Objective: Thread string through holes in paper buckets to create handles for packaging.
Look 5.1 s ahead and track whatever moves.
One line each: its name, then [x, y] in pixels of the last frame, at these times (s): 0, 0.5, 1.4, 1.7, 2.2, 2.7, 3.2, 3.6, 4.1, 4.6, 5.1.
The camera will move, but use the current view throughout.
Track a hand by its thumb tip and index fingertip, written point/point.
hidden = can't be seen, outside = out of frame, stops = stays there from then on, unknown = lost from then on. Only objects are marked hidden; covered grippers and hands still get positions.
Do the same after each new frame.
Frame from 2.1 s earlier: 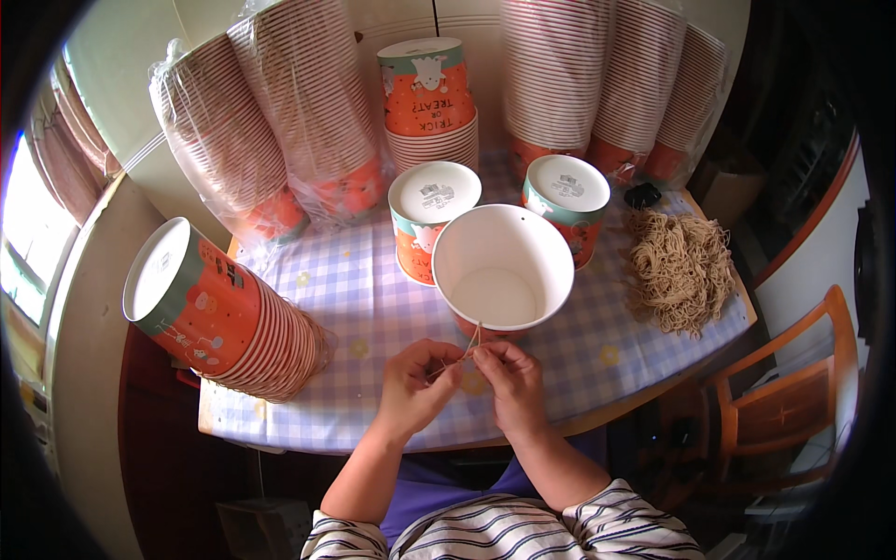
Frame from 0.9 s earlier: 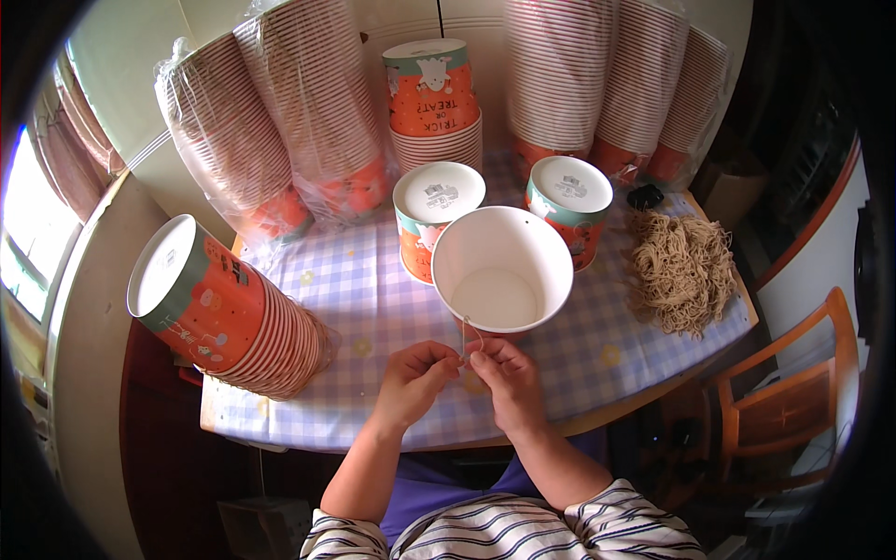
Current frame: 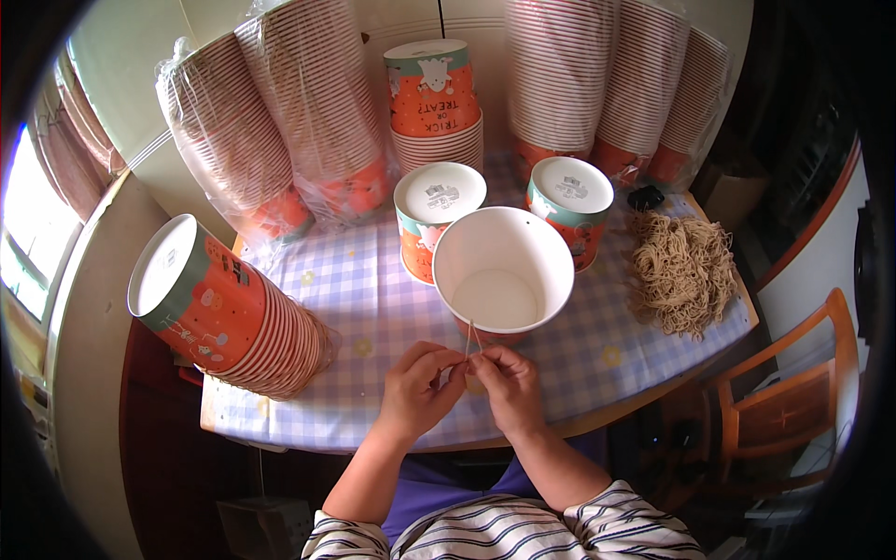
piece of tan twine: [468, 350] [465, 354] [456, 360] [454, 359] [484, 388] [485, 389] [446, 410] [489, 415] stops
left hand: [460, 367]/[461, 358] [456, 369]/[454, 364] [450, 380]/[454, 379] [448, 385]/[454, 382] [482, 424]/[486, 418] [490, 439]/[493, 434] [465, 342]/[481, 318] [508, 352]/[516, 341] [502, 348]/[504, 338] [505, 347]/[529, 323] [509, 345]/[533, 324]
right hand: [473, 355]/[467, 361] [471, 354]/[470, 360] [468, 359]/[466, 357] [452, 376]/[453, 369] [473, 360]/[471, 362] [473, 345]/[467, 348] [505, 343]/[504, 340] [527, 352]/[521, 352] [504, 349]/[494, 349] stops

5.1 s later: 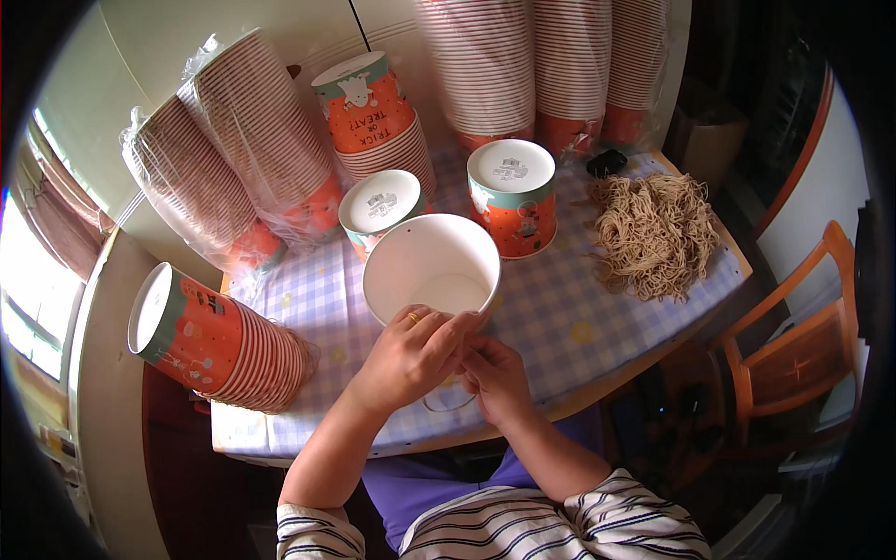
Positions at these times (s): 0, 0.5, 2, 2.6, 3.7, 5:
piece of tan twine: [449, 409] [451, 408] [455, 407] [454, 407] [528, 384] [475, 390]
left hand: [458, 336]/[473, 313] [459, 335]/[472, 314] [455, 339]/[470, 309] [452, 338]/[471, 315] [458, 462]/[469, 464] [427, 416]/[439, 433]
right hand: [461, 347]/[453, 343] [463, 349]/[456, 345] [478, 344]/[476, 345] [472, 342]/[467, 343] [545, 367]/[523, 396] [506, 391]/[521, 348]

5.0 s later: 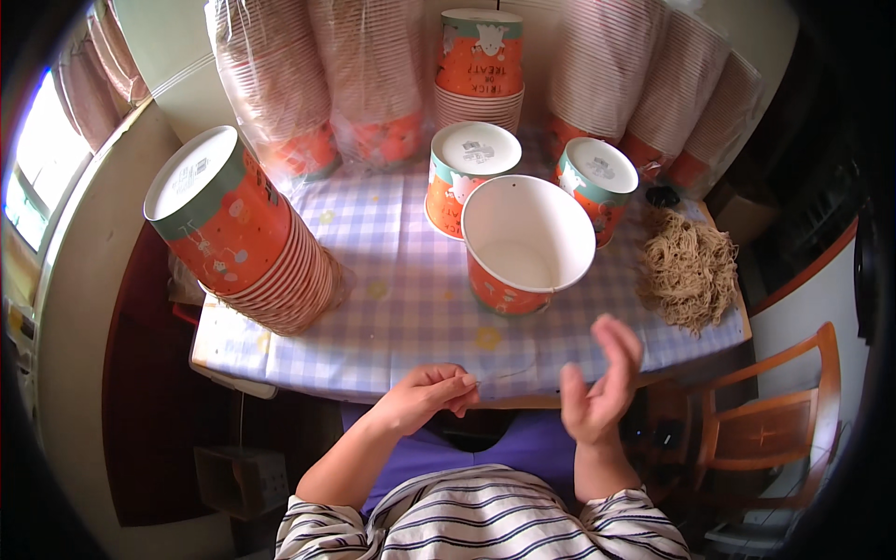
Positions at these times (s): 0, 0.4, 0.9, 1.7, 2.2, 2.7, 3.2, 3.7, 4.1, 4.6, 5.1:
orange paper bucket with white interior: [528, 245] [528, 245] [528, 245] [528, 245] [528, 245] [528, 245] [529, 244] [538, 296] [541, 306] stops
piece of tan twine: [522, 358] [514, 343] [508, 362] [522, 353] [524, 359] [528, 360] [579, 332] [610, 216] [519, 259] [499, 260] [492, 261]
left hand: [468, 374]/[473, 394] [473, 363]/[486, 381] [463, 372]/[483, 383] [481, 401]/[486, 404] [476, 404]/[472, 400] [477, 408]/[480, 400] [488, 225]/[473, 209] [478, 304]/[459, 260] [454, 282]/[458, 270] [472, 266]/[479, 261] [476, 264]/[483, 258]
right hand: [566, 364]/[595, 325] [484, 380]/[480, 359] [507, 366]/[509, 359] [484, 416]/[476, 372] [488, 403]/[492, 393] [496, 408]/[498, 398] [581, 336]/[585, 331] [617, 202]/[611, 198] [508, 269]/[510, 267] [510, 260]/[512, 265] [503, 262]/[505, 264]

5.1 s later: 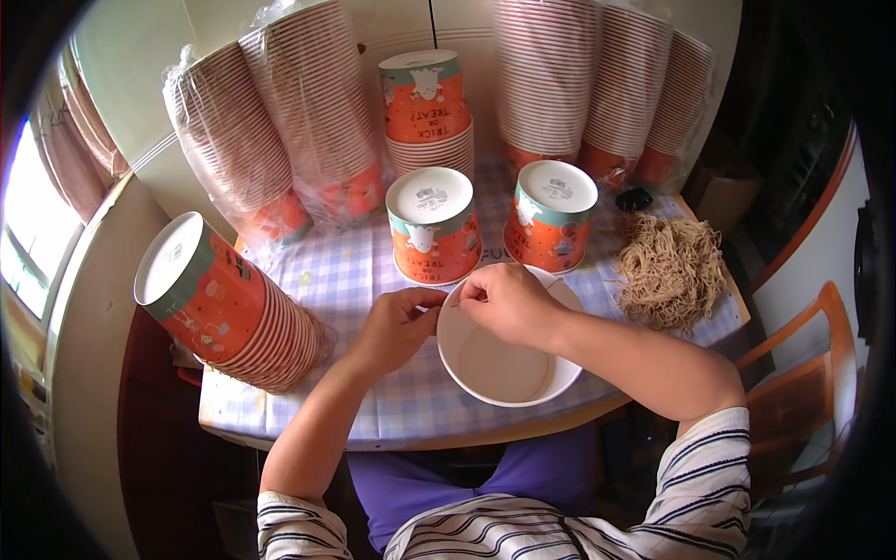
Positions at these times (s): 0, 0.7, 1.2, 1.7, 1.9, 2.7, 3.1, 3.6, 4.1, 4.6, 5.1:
orange paper bucket with white interior: [510, 340] [510, 345] [500, 312] [506, 318] [515, 316] [503, 325] [498, 326] [499, 324] [487, 308] [476, 297] [476, 297]
piece of tan twine: [456, 304] [564, 321] [494, 355] [504, 354] [473, 365] [448, 354] [443, 359] [454, 369] [454, 356] stops
left hand: [441, 310]/[449, 301] [422, 351]/[432, 357] [446, 414]/[453, 414] [449, 375]/[463, 379] [441, 364]/[456, 361] [445, 386]/[451, 379] [447, 392]/[444, 383] [454, 406]/[449, 395] [458, 395]/[451, 386] [463, 392]/[453, 383] [466, 388]/[460, 380]
right hand: [466, 304]/[470, 304] [470, 421]/[490, 374] [558, 351]/[533, 349] [530, 348]/[510, 336] [489, 369]/[471, 362] [479, 376]/[475, 366] [478, 390]/[486, 385] [488, 401]/[489, 389] [480, 384]/[479, 376] stops

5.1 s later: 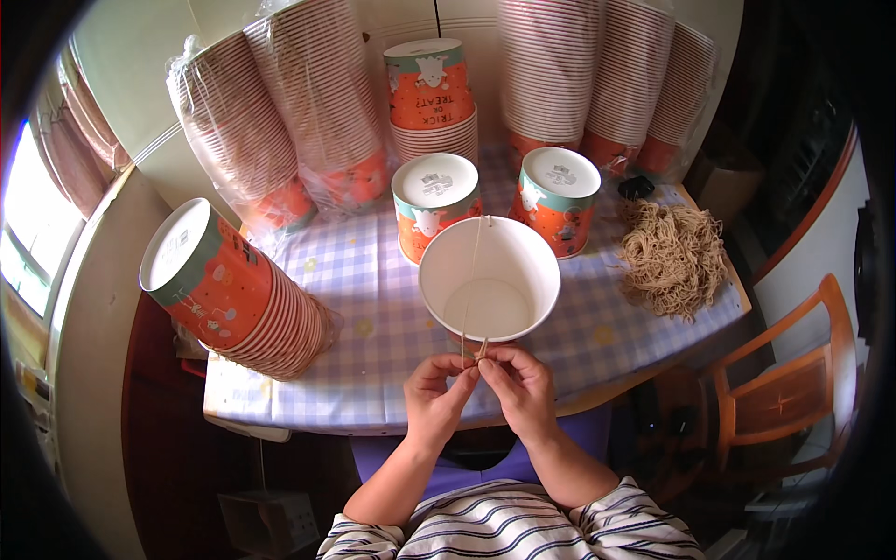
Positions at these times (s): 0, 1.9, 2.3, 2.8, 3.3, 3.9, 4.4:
left hand: [472, 370]/[467, 362] [457, 363]/[459, 363] stops

